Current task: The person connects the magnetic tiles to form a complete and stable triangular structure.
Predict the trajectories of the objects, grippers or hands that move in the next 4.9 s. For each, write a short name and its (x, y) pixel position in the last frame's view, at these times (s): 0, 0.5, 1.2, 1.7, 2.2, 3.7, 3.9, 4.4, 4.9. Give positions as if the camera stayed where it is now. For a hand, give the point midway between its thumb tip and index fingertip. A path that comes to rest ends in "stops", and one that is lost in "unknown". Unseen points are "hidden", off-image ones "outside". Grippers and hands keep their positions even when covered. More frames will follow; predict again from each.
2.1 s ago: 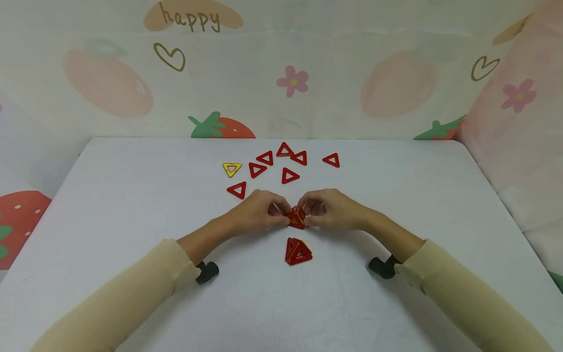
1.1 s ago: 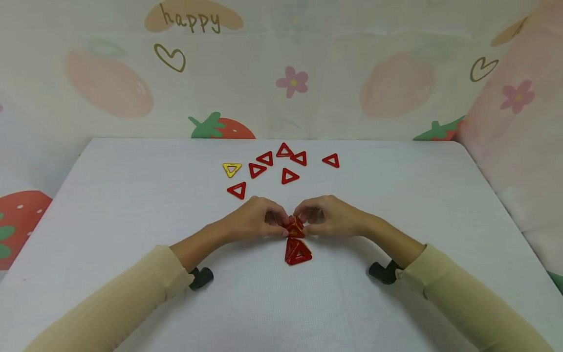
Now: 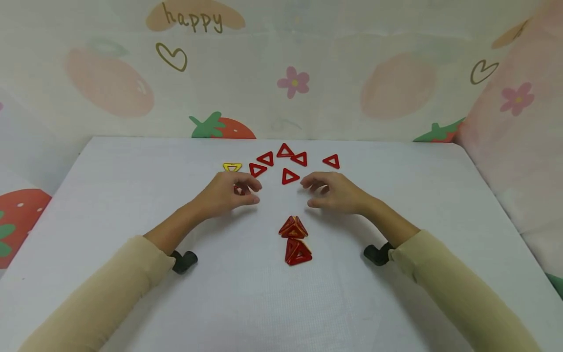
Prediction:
red and yellow triangular tile: (239, 191) (239, 191) (239, 191) (238, 191) (244, 191) (265, 194) stops
red triangular tile: (289, 176) (289, 176) (289, 176) (287, 178) (282, 181) (279, 193) stops
left hand: (258, 195) (234, 185) (232, 187) (238, 187) (243, 187) (263, 189) (263, 189) (264, 183) (265, 180)
right hand: (299, 194) (295, 180) (289, 175) (287, 176) (282, 178) (280, 189) stops

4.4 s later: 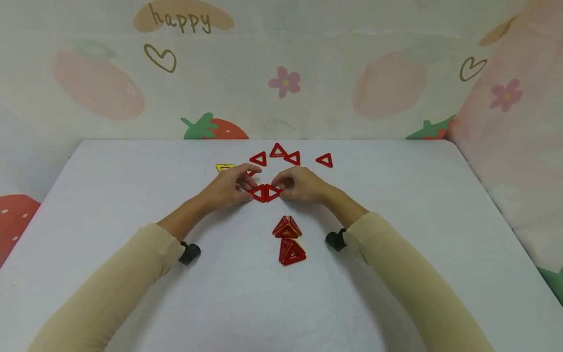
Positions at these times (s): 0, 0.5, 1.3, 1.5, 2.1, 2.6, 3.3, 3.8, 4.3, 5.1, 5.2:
red triangular tile: (325, 160) (325, 160) (325, 160) (325, 160) (325, 160) (325, 160) (325, 160) (325, 160) (323, 162) (316, 170) (314, 171)
right hand: (273, 190) (273, 190) (274, 190) (273, 190) (274, 191) (278, 183) (322, 153) (323, 158) (321, 162) (314, 168) (313, 169)

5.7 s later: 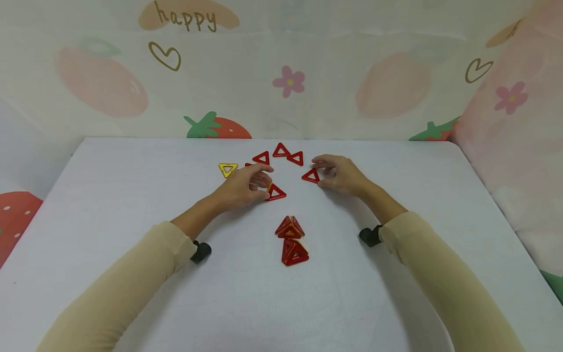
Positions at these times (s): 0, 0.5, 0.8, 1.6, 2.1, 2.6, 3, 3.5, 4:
red triangular tile: (311, 176) (303, 178) (297, 180) (290, 185) (288, 185) stops
right hand: (309, 173) (301, 176) (295, 178) (290, 178) (288, 180) (285, 181) stops

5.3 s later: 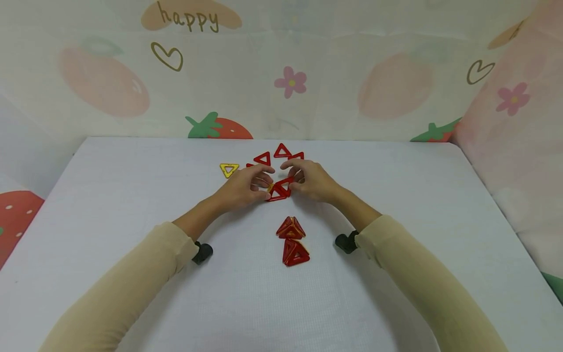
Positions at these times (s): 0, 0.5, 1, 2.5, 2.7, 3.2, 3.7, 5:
right hand: (282, 178) (281, 181) (279, 186) stops

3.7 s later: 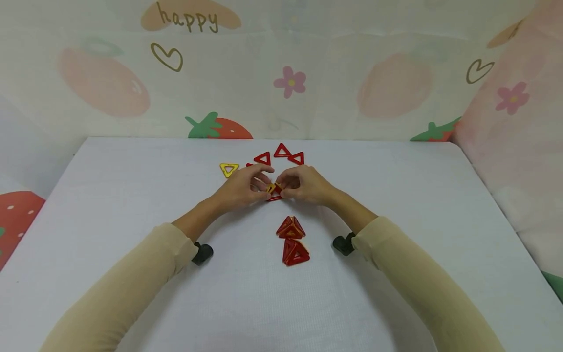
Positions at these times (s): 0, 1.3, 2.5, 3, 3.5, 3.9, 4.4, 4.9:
right hand: (276, 189) (278, 188) (279, 186) (279, 185) (290, 164) (295, 159) stops

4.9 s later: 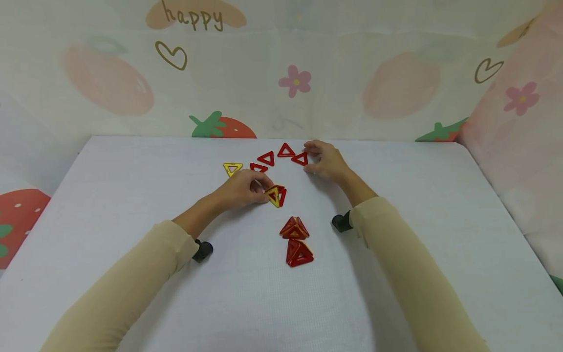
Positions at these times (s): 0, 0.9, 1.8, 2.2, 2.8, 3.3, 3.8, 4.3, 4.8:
red triangular tile: (301, 159) (301, 167) (299, 183) (300, 187) (299, 191) (299, 193) (297, 196) (291, 197) (291, 198)
right hand: (299, 158) (299, 164) (297, 177) (297, 181) (297, 184) (295, 186) (291, 188) stops

